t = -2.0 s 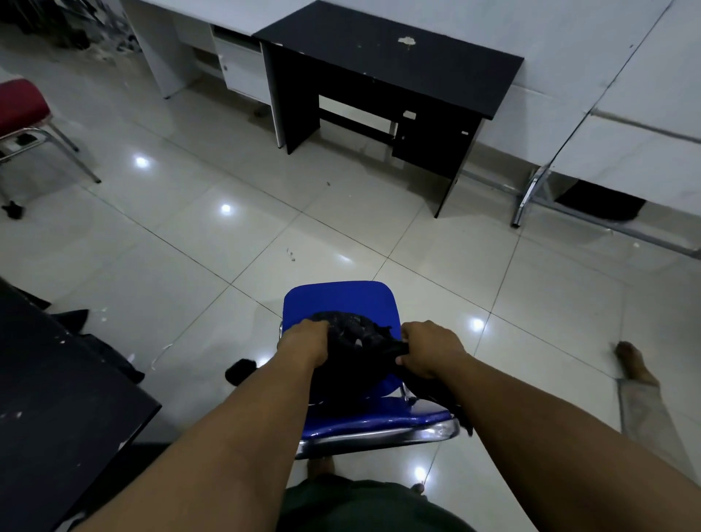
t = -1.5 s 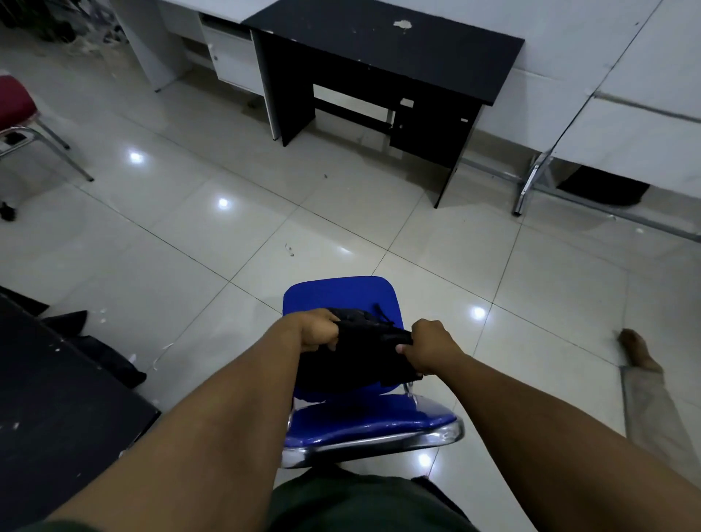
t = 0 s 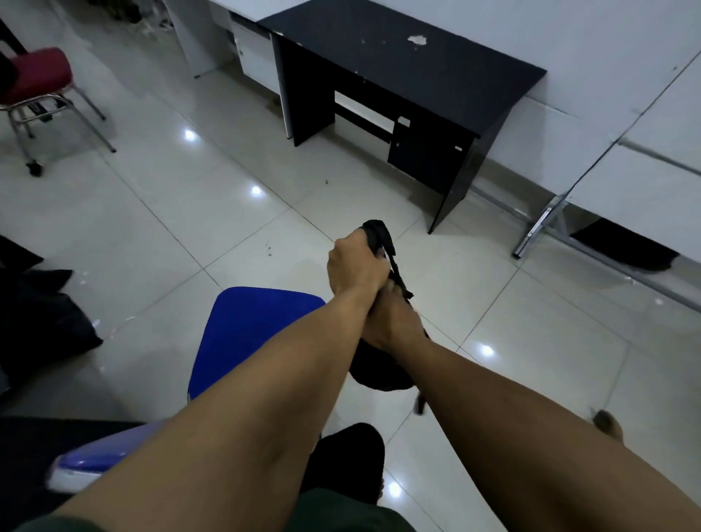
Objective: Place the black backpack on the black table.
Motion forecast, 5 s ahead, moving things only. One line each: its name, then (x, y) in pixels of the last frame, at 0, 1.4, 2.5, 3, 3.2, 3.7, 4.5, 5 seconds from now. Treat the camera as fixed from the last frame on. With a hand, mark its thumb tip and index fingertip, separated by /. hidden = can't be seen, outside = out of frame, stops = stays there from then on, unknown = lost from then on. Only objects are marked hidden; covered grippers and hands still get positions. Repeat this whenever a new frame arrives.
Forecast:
black backpack with white swoosh logo: (381, 313) (516, 79) (528, 19) (534, 22) (533, 26) (535, 42) (527, 56) (531, 45)
left hand: (378, 250)/(370, 249) outside outside outside outside outside outside outside
right hand: (344, 308)/(373, 289) outside outside outside outside outside outside outside

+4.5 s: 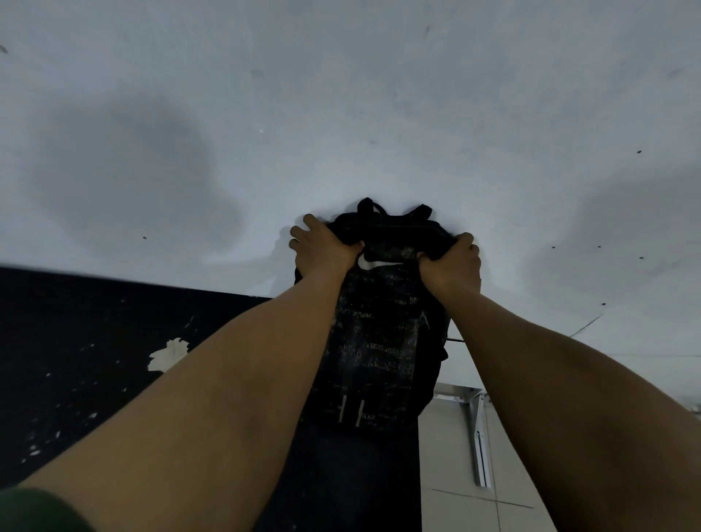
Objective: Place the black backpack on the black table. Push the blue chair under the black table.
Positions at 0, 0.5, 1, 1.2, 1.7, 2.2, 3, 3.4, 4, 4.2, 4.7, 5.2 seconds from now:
black backpack with white swoosh logo: (379, 324) (380, 320) (367, 287) stops
left hand: (367, 243)/(316, 225) (346, 256)/(305, 225) (356, 401)/(339, 396) (326, 514)/(309, 497) outside outside outside unknown
right hand: (420, 254)/(451, 244) (430, 267)/(460, 250) (369, 405)/(386, 417) (358, 514)/(377, 517) outside outside outside outside unknown

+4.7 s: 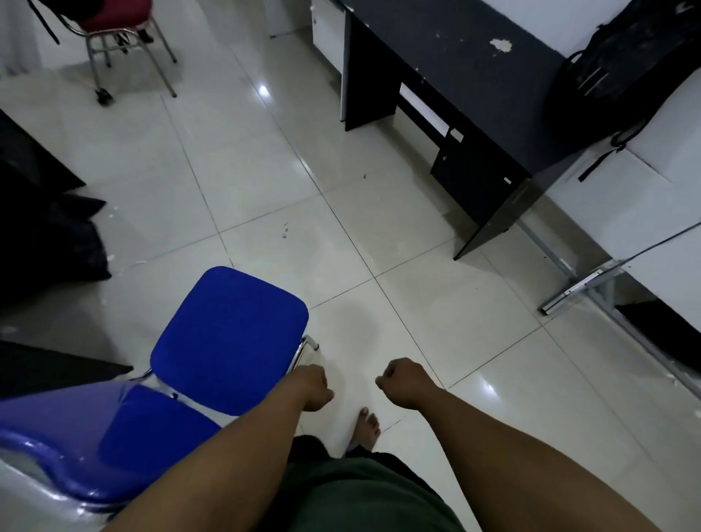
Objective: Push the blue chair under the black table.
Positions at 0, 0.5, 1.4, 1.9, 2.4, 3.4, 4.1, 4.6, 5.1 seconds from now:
blue chair with chrome frame: (197, 367) (197, 367) (197, 367) (189, 357) (190, 359) (193, 357) (202, 339) (214, 322) (238, 298)
left hand: (334, 388)/(323, 381) (240, 439)/(231, 438) (111, 441)/(114, 442) (9, 496)/(25, 464) (7, 458)/(53, 426) (6, 445)/(48, 420) (32, 416)/(70, 393) (64, 387)/(97, 369) (126, 350)/(150, 328)
right hand: (380, 378)/(390, 385) (281, 444)/(297, 443) (164, 459)/(170, 467) (24, 457)/(75, 463) outside/(58, 461) (62, 481)/(77, 438) (80, 445)/(98, 405) (108, 411)/(125, 381) (163, 364)/(174, 339)

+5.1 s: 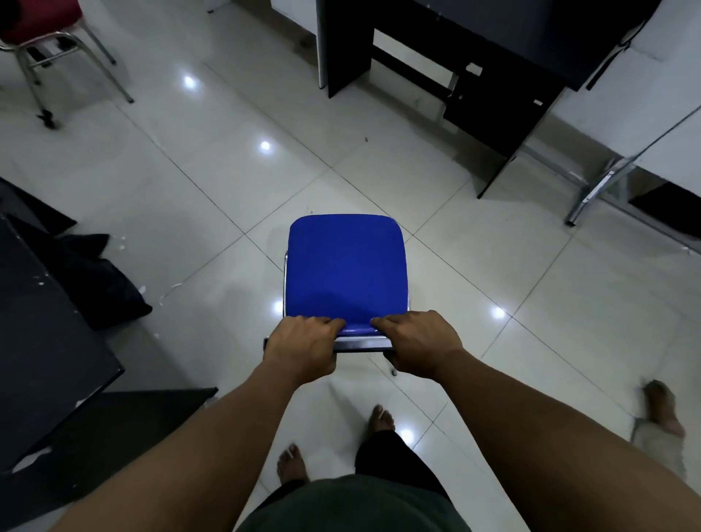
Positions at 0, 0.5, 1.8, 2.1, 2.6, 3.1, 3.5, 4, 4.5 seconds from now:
blue chair with chrome frame: (346, 280) (363, 248) (343, 161) (332, 141) (322, 105) (322, 62) (321, 34) (311, 9) outside
left hand: (339, 342)/(344, 317) (362, 299)/(363, 282) (341, 190)/(340, 183) (326, 169)/(327, 162) (313, 126)/(316, 122) (310, 80)/(316, 77) (312, 48)/(317, 45) (294, 21)/(301, 21) outside
right hand: (380, 344)/(372, 320) (403, 296)/(394, 282) (375, 190)/(372, 183) (360, 170)/(358, 163) (346, 131)/(347, 127) (342, 86)/(344, 82) (339, 54)/(343, 52) (316, 26)/(324, 28) outside/(326, 0)

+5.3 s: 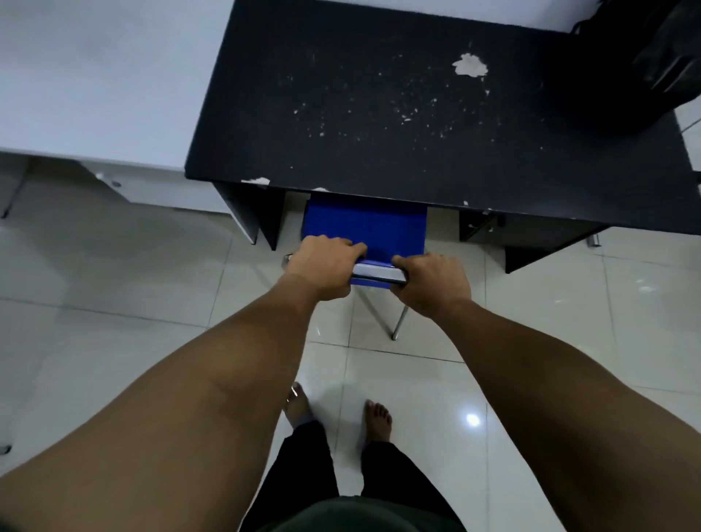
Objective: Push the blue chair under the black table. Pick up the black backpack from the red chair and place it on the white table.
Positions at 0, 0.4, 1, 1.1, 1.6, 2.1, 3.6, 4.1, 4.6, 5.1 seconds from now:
blue chair with chrome frame: (364, 247) (370, 241) (370, 242) (369, 240) (369, 238) (370, 236) (375, 206) stops
left hand: (351, 274)/(360, 250) (350, 222)/(358, 208) (356, 214)/(365, 200) (355, 208)/(365, 192) (361, 203)/(366, 187) (349, 209)/(362, 194) (299, 478)/(285, 450) outside outside outside
right hand: (391, 278)/(391, 264) (392, 231)/(393, 208) (403, 213)/(395, 196) (399, 209)/(393, 190) (397, 207)/(392, 184) (404, 213)/(391, 200) (395, 462)/(408, 462) (280, 519)/(296, 506) (204, 530)/(221, 517) (83, 493)/(106, 478)

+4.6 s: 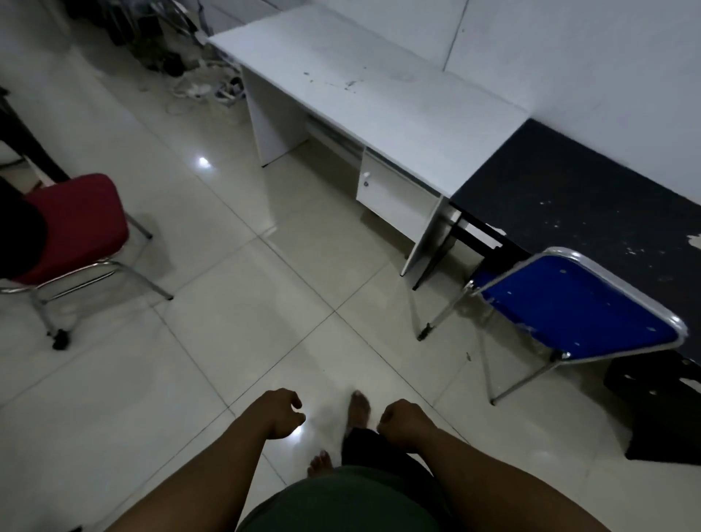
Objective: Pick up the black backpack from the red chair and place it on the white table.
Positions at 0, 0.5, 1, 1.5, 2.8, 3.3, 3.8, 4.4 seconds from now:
plain black backpack: (16, 228) (16, 228) (16, 228) (16, 228) (16, 228) (16, 228) (16, 228) outside
left hand: (305, 414)/(298, 401) (248, 348)/(241, 345) (181, 343)/(177, 345) (60, 336)/(64, 337) outside outside outside outside
right hand: (380, 420)/(384, 425) (318, 340)/(324, 343) (250, 319)/(260, 322) (150, 322)/(162, 325) outside outside outside outside

